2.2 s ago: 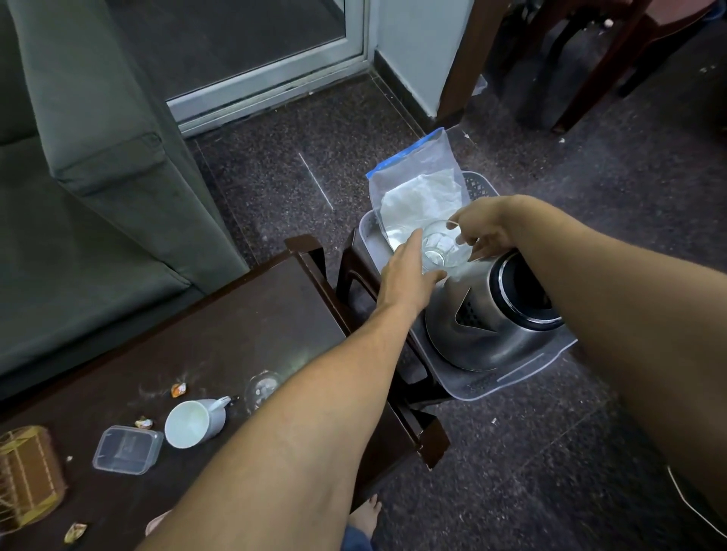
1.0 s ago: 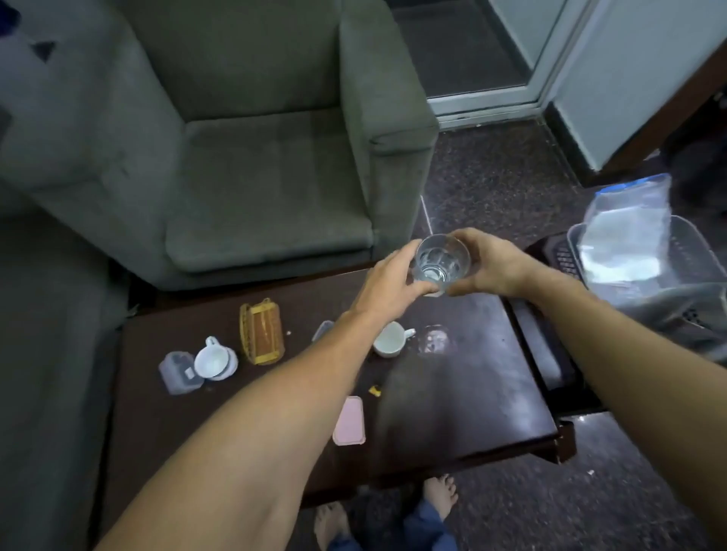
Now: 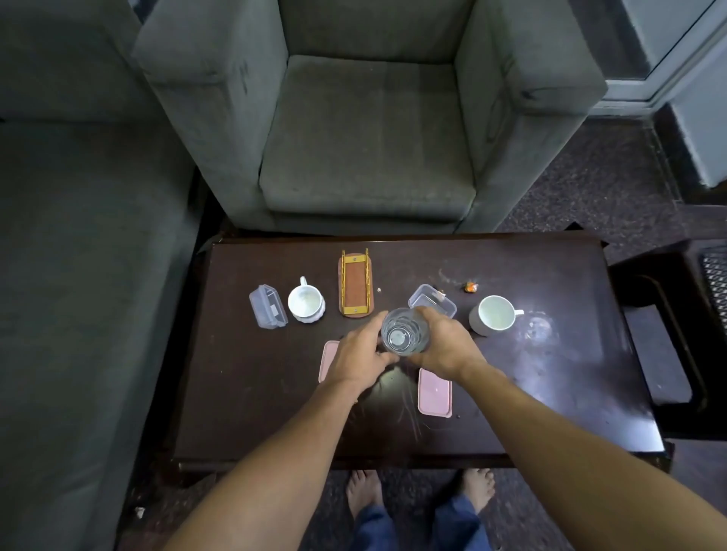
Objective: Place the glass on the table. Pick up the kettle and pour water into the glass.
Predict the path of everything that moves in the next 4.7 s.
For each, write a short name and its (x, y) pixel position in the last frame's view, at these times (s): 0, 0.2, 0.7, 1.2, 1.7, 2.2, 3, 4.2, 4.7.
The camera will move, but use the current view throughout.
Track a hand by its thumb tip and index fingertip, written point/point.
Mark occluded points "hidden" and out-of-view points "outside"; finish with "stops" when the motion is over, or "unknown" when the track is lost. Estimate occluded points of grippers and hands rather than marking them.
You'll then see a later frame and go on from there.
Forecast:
left hand: (399, 359)/(391, 313) (400, 358)/(394, 315) (402, 354)/(387, 307) (417, 284)/(409, 258) (674, 228)/(642, 234) outside outside outside outside
right hand: (399, 356)/(408, 318) (402, 354)/(410, 319) (405, 357)/(417, 307) (457, 308)/(462, 293) (693, 242)/(672, 247) outside outside outside outside

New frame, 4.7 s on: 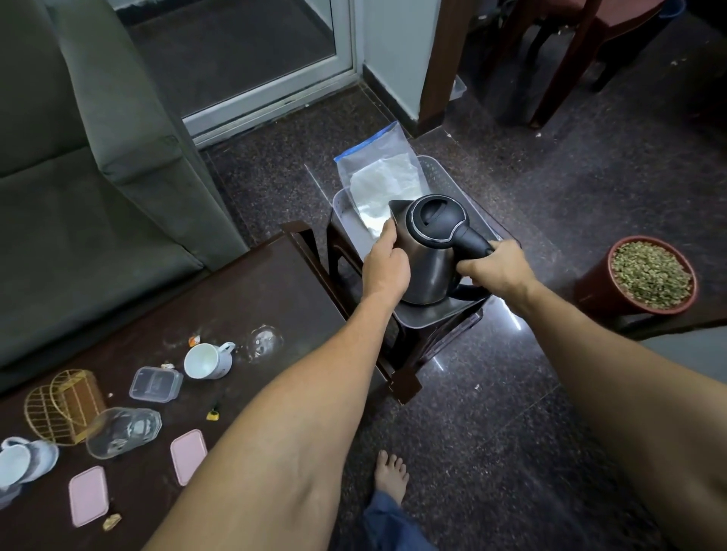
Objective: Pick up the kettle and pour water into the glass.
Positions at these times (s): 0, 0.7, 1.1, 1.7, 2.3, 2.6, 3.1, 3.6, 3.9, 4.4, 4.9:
steel kettle with black handle: (432, 249) (422, 225) (359, 213) (253, 285) (246, 354) (258, 369) (264, 374) (267, 380) (269, 378) (272, 376) (271, 371)
left hand: (393, 255)/(393, 215) (364, 239)/(366, 198) (253, 263)/(253, 215) (71, 399)/(72, 348) (80, 496)/(77, 450) (105, 509)/(100, 473) (113, 512)/(117, 482) (117, 507)/(125, 480) (119, 506)/(123, 476) (118, 505)/(126, 475) (116, 502)/(125, 474)
right hand: (462, 272)/(470, 268) (445, 247)/(456, 249) (351, 248)/(363, 248) (157, 368)/(198, 354) (127, 458)/(152, 443) (131, 476)/(161, 459) (140, 468)/(146, 474) (109, 487)/(132, 481) (111, 480)/(134, 471) (107, 473)/(127, 467) (99, 468)/(123, 458)

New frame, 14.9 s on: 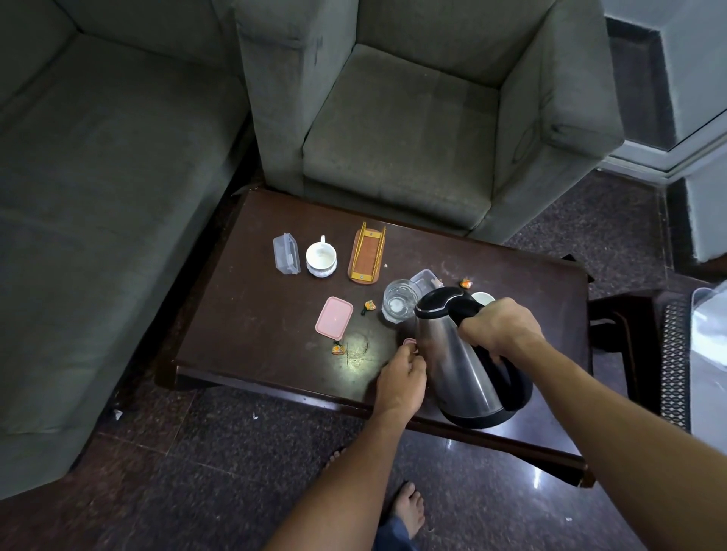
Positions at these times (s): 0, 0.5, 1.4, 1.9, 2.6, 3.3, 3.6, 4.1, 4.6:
steel kettle with black handle: (463, 357) (461, 355) (461, 355) (461, 354) (462, 354) (493, 341) (549, 346) (698, 381) outside
left hand: (420, 359)/(424, 346) (416, 357)/(421, 346) (415, 357)/(422, 347) (416, 357)/(423, 346) (415, 355)/(422, 343) (447, 318)/(449, 303) (508, 315)/(516, 298) (677, 341)/(675, 317) outside
right hand: (473, 331)/(478, 336) (470, 330)/(476, 334) (469, 329)/(475, 330) (470, 328)/(474, 330) (474, 332)/(479, 335) (535, 365)/(543, 365) (606, 383)/(618, 389) outside outside

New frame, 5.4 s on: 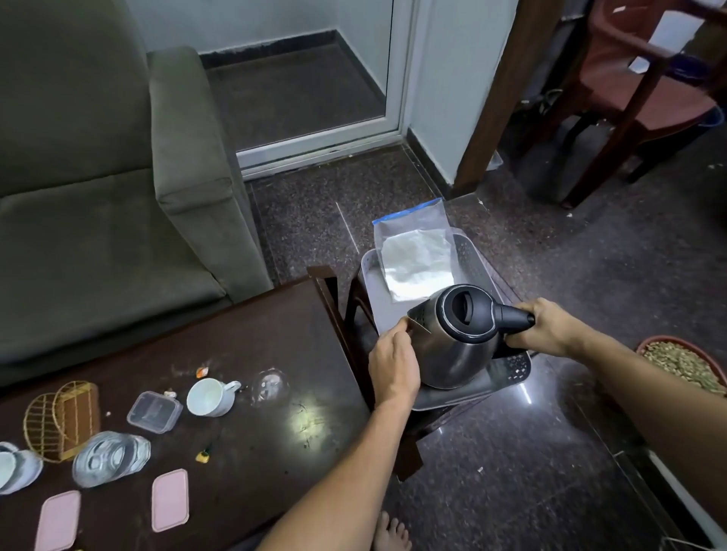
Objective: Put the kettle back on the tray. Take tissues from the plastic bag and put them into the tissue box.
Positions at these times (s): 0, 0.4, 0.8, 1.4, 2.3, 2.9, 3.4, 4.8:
zip bag of white tissues: (415, 252) (415, 252) (415, 252) (418, 267) (241, 254) hidden hidden hidden
left hand: (400, 329)/(413, 322) (387, 315)/(404, 307) (377, 245)/(376, 240) (379, 223)/(383, 233) (83, 156)/(109, 192) unknown
right hand: (517, 345)/(512, 335) (553, 326)/(525, 311) (431, 226)/(418, 213) (387, 222)/(390, 221) (151, 155)/(195, 158) unknown

